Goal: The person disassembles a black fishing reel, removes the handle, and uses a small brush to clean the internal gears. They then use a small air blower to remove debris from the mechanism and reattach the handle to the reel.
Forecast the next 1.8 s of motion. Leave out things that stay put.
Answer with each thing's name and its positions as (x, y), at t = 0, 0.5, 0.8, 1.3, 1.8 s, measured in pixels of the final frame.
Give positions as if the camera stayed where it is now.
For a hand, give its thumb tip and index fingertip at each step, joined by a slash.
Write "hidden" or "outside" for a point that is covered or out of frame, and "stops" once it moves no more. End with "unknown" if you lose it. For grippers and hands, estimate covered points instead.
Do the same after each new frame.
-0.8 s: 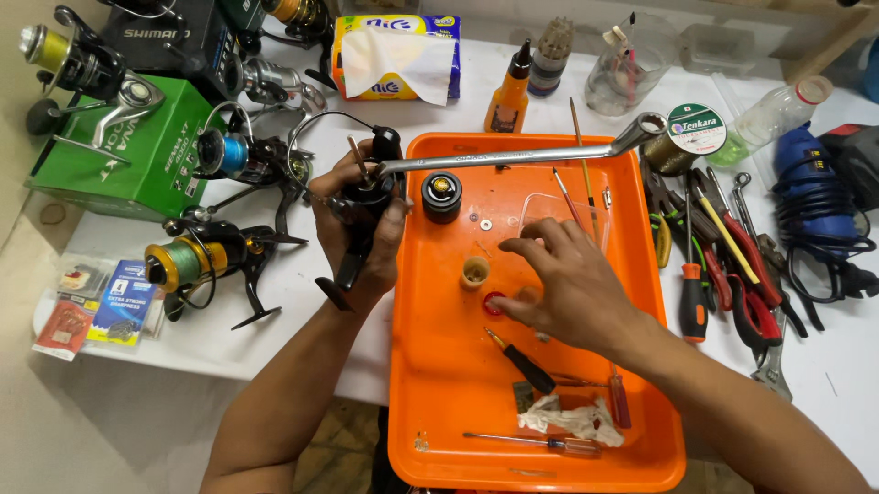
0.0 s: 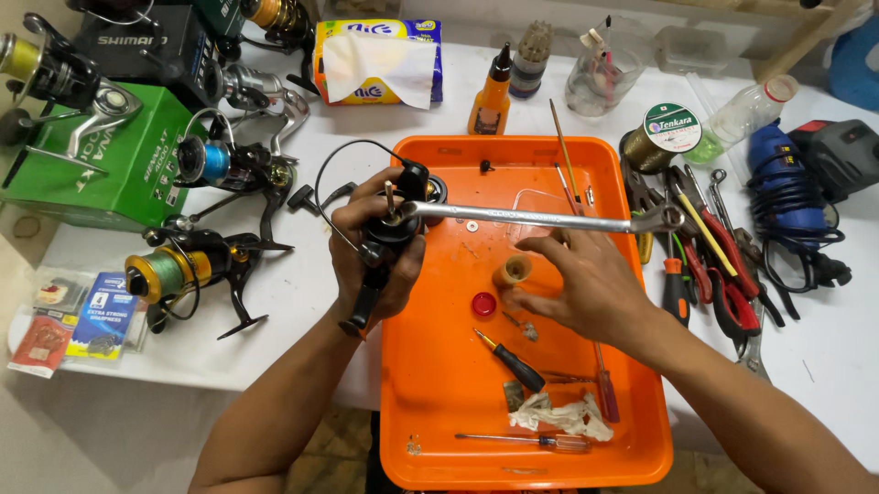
black fishing reel: (389, 236) (454, 303) (453, 314) (444, 309) (459, 310)
long silver ring wrench: (538, 218) (550, 304) (530, 316) (507, 319) (531, 311)
left hand: (425, 237)/(392, 207) (479, 300)/(469, 272) (470, 288)/(481, 250) (463, 296)/(462, 260) (487, 303)/(489, 267)
right hand: (516, 299)/(523, 248) (570, 326)/(563, 291) (542, 317)/(547, 340) (521, 326)/(537, 360) (546, 301)/(552, 335)

